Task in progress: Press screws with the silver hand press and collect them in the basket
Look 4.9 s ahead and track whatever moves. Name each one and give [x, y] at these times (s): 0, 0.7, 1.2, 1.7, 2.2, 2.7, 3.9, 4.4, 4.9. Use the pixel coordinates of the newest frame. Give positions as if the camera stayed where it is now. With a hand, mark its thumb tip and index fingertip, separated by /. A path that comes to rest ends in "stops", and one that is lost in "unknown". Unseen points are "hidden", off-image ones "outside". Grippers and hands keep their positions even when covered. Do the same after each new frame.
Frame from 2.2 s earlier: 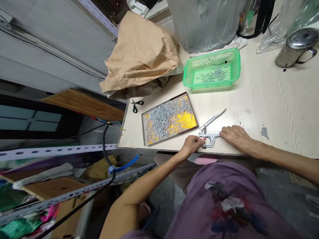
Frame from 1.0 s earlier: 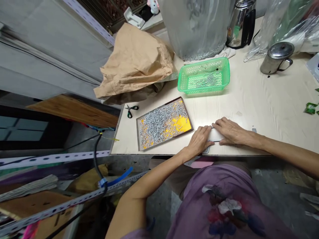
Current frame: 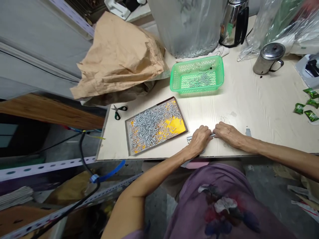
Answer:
silver hand press: [210, 135] [199, 141] [196, 139] [200, 142] [200, 142] [200, 141] [200, 142] [205, 141] [210, 139]
small silver screw: hidden hidden hidden hidden [190, 135] [194, 147] [194, 148] hidden hidden
left hand: [212, 137]/[210, 137] [220, 151]/[224, 143] [217, 153]/[220, 152] [180, 120]/[179, 122] [189, 135]/[189, 137] [197, 147]/[192, 152] [196, 149]/[191, 154] [206, 145]/[206, 135] [212, 144]/[215, 133]
right hand: [213, 134]/[216, 137] [205, 122]/[205, 123] [185, 146]/[188, 147] [198, 64]/[194, 62] [208, 127]/[205, 129] [210, 145]/[208, 143] [208, 144]/[201, 127] [210, 142]/[200, 129] [215, 144]/[213, 136]

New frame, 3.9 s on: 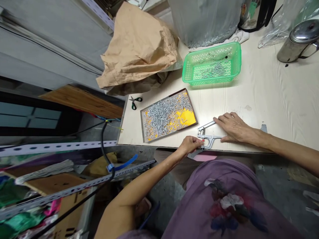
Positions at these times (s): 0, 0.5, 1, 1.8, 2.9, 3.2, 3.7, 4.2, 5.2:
silver hand press: [209, 136] [214, 135] [220, 133] [214, 132] [207, 137] stops
left hand: [205, 142]/[200, 146] [216, 139]/[216, 128] [222, 138]/[226, 127] [222, 138]/[225, 130] [187, 127]/[189, 125] [185, 119]/[185, 123] [201, 138]/[199, 141] [203, 141]/[199, 145] [203, 143]/[198, 147]
right hand: [218, 138]/[212, 121] [220, 136]/[211, 122] [224, 138]/[224, 130] [224, 133]/[224, 126] [196, 102]/[195, 105] [209, 71]/[207, 68] [221, 138]/[222, 141] [222, 139]/[220, 142] [219, 135]/[217, 121]

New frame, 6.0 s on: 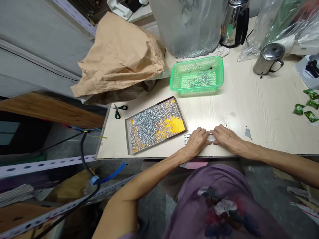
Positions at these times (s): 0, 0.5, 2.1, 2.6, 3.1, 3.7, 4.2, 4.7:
silver hand press: [209, 137] [205, 135] [194, 142] [192, 142] [194, 141] [195, 143] [196, 142] [201, 139]
small silver screw: hidden hidden hidden [180, 141] [187, 146] [189, 147] [189, 147] hidden
left hand: [211, 142]/[210, 135] [211, 139]/[209, 131] [171, 124]/[174, 126] [181, 142]/[183, 142] [186, 147]/[186, 149] [189, 149]/[188, 152] [189, 149]/[188, 153] [203, 144]/[203, 129]
right hand: [213, 140]/[211, 136] [211, 135]/[208, 130] unknown

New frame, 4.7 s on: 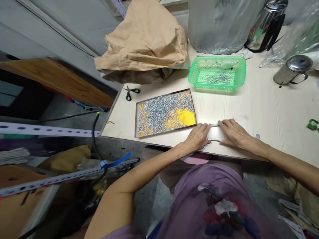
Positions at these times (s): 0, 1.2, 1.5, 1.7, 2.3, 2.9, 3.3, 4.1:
left hand: [210, 141]/[214, 127] [223, 148]/[226, 140] [222, 154]/[223, 152] [202, 151]/[205, 149] [184, 121]/[182, 125] [199, 137]/[197, 139] [199, 141]/[197, 143] [198, 144]/[194, 148]
right hand: [218, 139]/[214, 124] [221, 116]/[221, 118] [199, 139]/[200, 142] [194, 140]/[196, 143] [225, 57]/[220, 59] [216, 140]/[215, 142] [216, 140]/[216, 142] [216, 141]/[215, 124]

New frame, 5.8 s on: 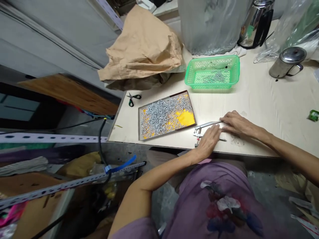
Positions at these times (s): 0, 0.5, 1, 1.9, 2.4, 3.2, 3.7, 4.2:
silver hand press: [204, 134] [203, 133] [203, 134] [205, 136] [204, 136] [204, 138] [210, 135] [214, 135]
left hand: [217, 138]/[222, 131] [219, 146]/[225, 143] [208, 129]/[206, 124] [198, 133]/[197, 136] [199, 138]/[196, 142] [200, 142]/[196, 146] [211, 140]/[213, 129] [217, 138]/[219, 130]
right hand: [220, 128]/[219, 124] [202, 133]/[203, 135] [187, 121]/[187, 124] [216, 138]/[215, 140] [216, 138]/[216, 141] [215, 141]/[211, 122] [217, 137]/[209, 125] [220, 138]/[219, 130]

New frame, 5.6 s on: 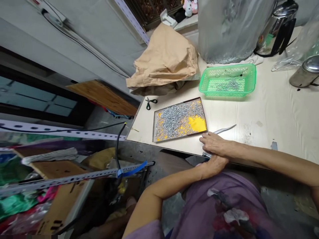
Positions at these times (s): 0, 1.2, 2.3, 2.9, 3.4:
right hand: [204, 147]/[207, 150] [220, 144]/[221, 146] [221, 150]/[223, 152] [222, 150]/[221, 149] [227, 152]/[222, 130]

